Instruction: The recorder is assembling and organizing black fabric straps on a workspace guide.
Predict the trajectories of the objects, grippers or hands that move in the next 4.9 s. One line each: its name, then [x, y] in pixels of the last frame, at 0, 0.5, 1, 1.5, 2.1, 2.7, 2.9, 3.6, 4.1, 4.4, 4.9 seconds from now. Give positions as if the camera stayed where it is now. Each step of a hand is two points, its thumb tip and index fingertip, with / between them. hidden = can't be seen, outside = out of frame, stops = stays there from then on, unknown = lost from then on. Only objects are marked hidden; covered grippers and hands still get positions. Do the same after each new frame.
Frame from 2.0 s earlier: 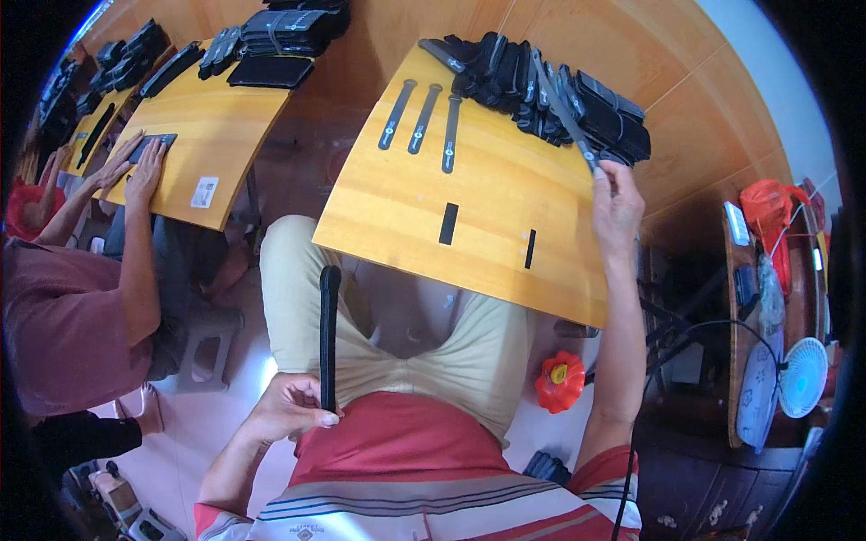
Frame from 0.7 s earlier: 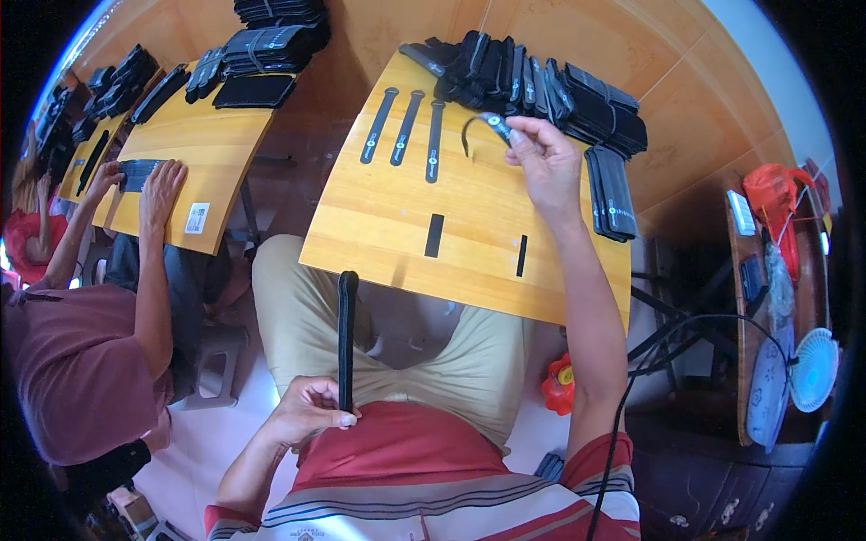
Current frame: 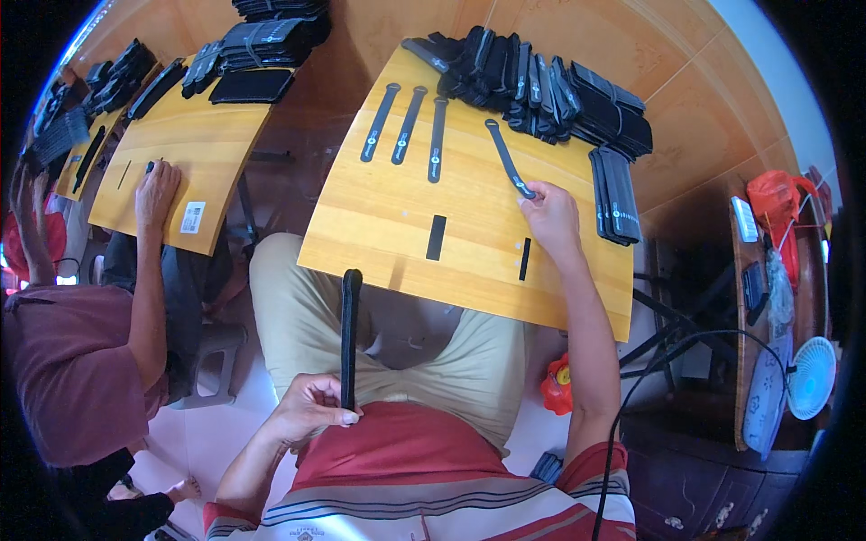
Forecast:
stack of black fabric straps: [349, 339] [352, 339] [349, 322] [348, 298] [349, 296] [353, 294] [356, 293] [381, 295] [380, 291] [407, 297] [406, 307]
gray strap with logo: [506, 158] [491, 156] [477, 150] stops
left hand: [354, 418]/[353, 405] [356, 418]/[355, 405] [365, 403]/[363, 393] [383, 371]/[381, 351] [372, 366]/[377, 360] [380, 377]/[374, 370] [381, 379]/[374, 370] [387, 376]/[381, 368] [385, 372]/[379, 364] [389, 380]/[384, 366] [388, 391]/[384, 375]
right hand: [524, 197]/[526, 191] [490, 202]/[492, 189] [472, 200]/[480, 180] [388, 368]/[383, 342] [398, 375]/[393, 364] [397, 377]/[394, 364] [396, 379]/[395, 366] [396, 379]/[395, 367] [396, 379]/[399, 369] [396, 384]/[405, 380] [406, 392]/[409, 389]

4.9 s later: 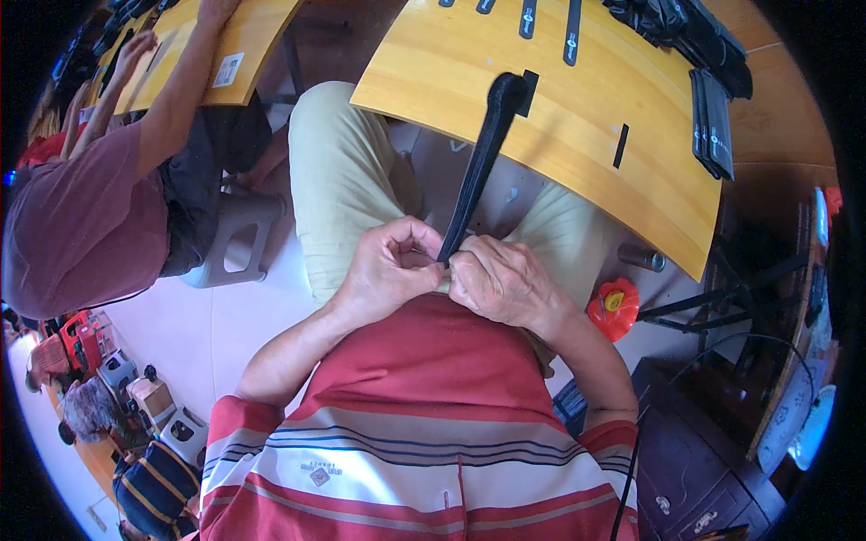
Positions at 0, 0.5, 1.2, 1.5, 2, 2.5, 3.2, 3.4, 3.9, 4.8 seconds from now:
stack of black fabric straps: [479, 169] [450, 149] [444, 152] [454, 160] [437, 162] [427, 170] [436, 196] [463, 202] [453, 184] [393, 220]
left hand: [441, 269]/[439, 248] [437, 256]/[432, 240] [445, 266]/[437, 250] [445, 270]/[439, 255] [430, 268]/[424, 252] [436, 274]/[432, 261] [411, 302]/[411, 287] [409, 305]/[414, 288] [420, 280]/[423, 273] [336, 307]/[334, 297]
right hand: [462, 273]/[468, 269] [454, 265]/[456, 250] [455, 265]/[464, 261] [459, 268]/[462, 265] [436, 289]/[454, 273] [451, 278]/[455, 259] [442, 303]/[448, 293] [431, 302]/[434, 292] [430, 292]/[439, 276] [731, 171]/[733, 162]

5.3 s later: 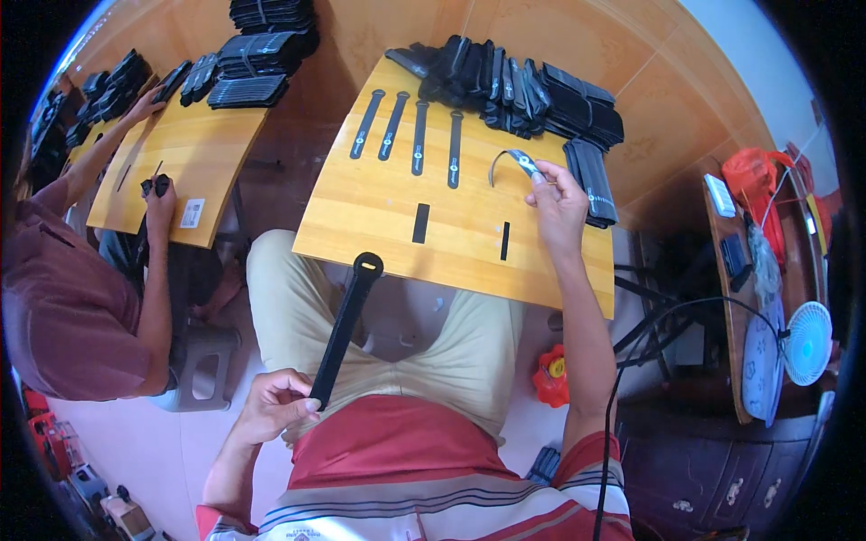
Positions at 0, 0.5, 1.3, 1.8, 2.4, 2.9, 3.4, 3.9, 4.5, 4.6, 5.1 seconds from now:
stack of black fabric straps: [341, 333] [345, 322] [347, 318] [348, 312] [347, 278] [350, 282] [347, 286] [347, 294] [339, 306] [348, 294] [357, 295]
gray strap with logo: [507, 153] [513, 167] [487, 170] [480, 167] [480, 174] stops
left hand: [314, 404]/[312, 398] [318, 394]/[317, 389] [326, 390]/[321, 386] [325, 386]/[321, 381] [363, 368]/[354, 353] [364, 370]/[358, 367] [364, 371]/[361, 369] [371, 374]/[368, 371] [368, 370]/[364, 366] [366, 366]/[361, 361] [366, 362]/[363, 358]
right hand: [535, 176]/[534, 163] [520, 192]/[525, 188] [472, 215]/[480, 213] [474, 212]/[480, 210] [368, 352]/[368, 335] [372, 368]/[372, 350] stops

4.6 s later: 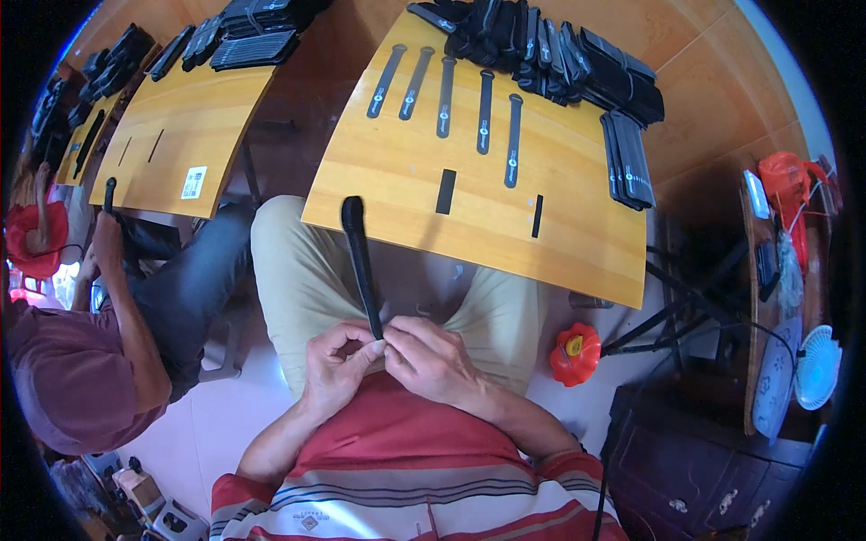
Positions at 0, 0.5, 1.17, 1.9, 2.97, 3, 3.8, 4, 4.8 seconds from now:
stack of black fabric straps: [364, 269] [374, 269] [371, 264] [387, 274] [390, 287] [389, 287] [373, 264] [379, 264] [388, 281]
left hand: [381, 348]/[376, 342] [381, 343]/[378, 339] [388, 347]/[382, 339] [386, 356]/[380, 348] [384, 373]/[383, 363] [383, 373]/[382, 363] [388, 352]/[381, 345] [388, 347]/[391, 335] [384, 363]/[393, 359]
right hand: [393, 347]/[390, 333] [394, 349]/[393, 333] [398, 349]/[396, 334] [396, 364]/[400, 352] [401, 372]/[403, 367] [400, 373]/[402, 368] [397, 352]/[401, 344] [393, 354]/[400, 348] [387, 377]/[398, 361]

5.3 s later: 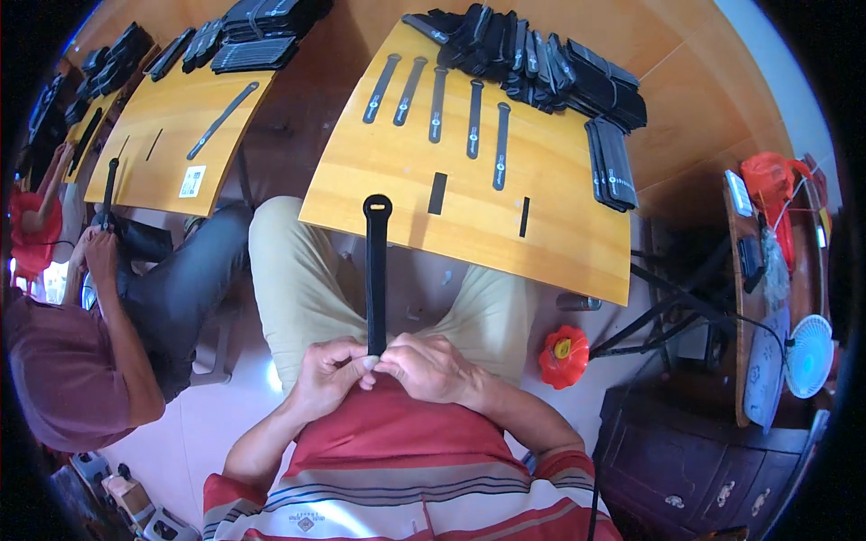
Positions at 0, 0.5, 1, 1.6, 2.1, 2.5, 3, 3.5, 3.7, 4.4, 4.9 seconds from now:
stack of black fabric straps: [376, 276] [311, 304] [340, 300] [358, 295] [375, 297] [364, 293] [366, 283] [352, 272] [340, 281] [361, 280] [359, 286]
gray strap with logo: hidden [646, 140] [587, 146] [560, 169] [558, 161] [559, 155] stops
left hand: [370, 358]/[378, 359] [299, 379]/[301, 379] [326, 374]/[332, 374] [341, 369]/[344, 370] [357, 373]/[363, 369] [365, 370]/[360, 368] [379, 370]/[369, 359] [377, 356]/[370, 351] stops
right hand: [380, 367]/[384, 358] [635, 184]/[638, 180] [597, 178]/[600, 173] [571, 212]/[573, 209] [555, 203]/[562, 198] [556, 193]/[564, 189] [552, 193]/[561, 186] [388, 361]/[384, 333] [386, 362]/[381, 338] [389, 357]/[388, 346] [389, 353]/[385, 344]

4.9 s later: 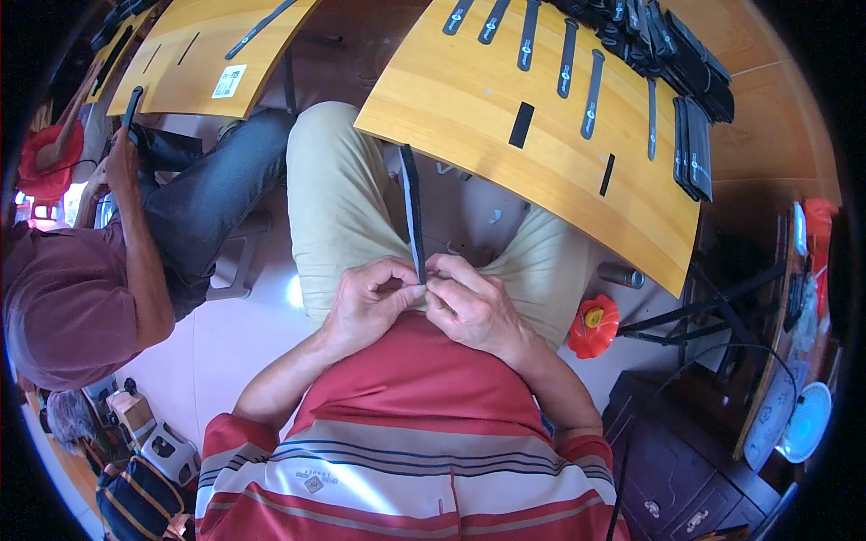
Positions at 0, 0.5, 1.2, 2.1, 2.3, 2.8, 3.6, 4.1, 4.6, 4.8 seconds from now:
stack of black fabric straps: [413, 212] [419, 205] [419, 195] [417, 191] [412, 191] [400, 195] [407, 208] [429, 191] [466, 233] [414, 277]
gray strap with logo: hidden hidden hidden hidden hidden hidden hidden hidden [452, 293] [703, 152]
left hand: [419, 292]/[417, 285] [419, 284]/[417, 279] [421, 284]/[420, 281] [424, 296]/[418, 284] [422, 293]/[417, 283] [418, 292]/[407, 284] [419, 296]/[408, 288] [414, 282]/[431, 266] [407, 327]/[423, 318] [343, 345]/[357, 337]
right hand: [434, 293]/[433, 284] [436, 291]/[435, 278] [441, 296]/[438, 282] [433, 296]/[437, 283] [432, 299]/[437, 286] [437, 294]/[435, 283] [435, 290]/[437, 279] [416, 294]/[428, 272] [496, 264]/[500, 263] [745, 180]/[735, 174]

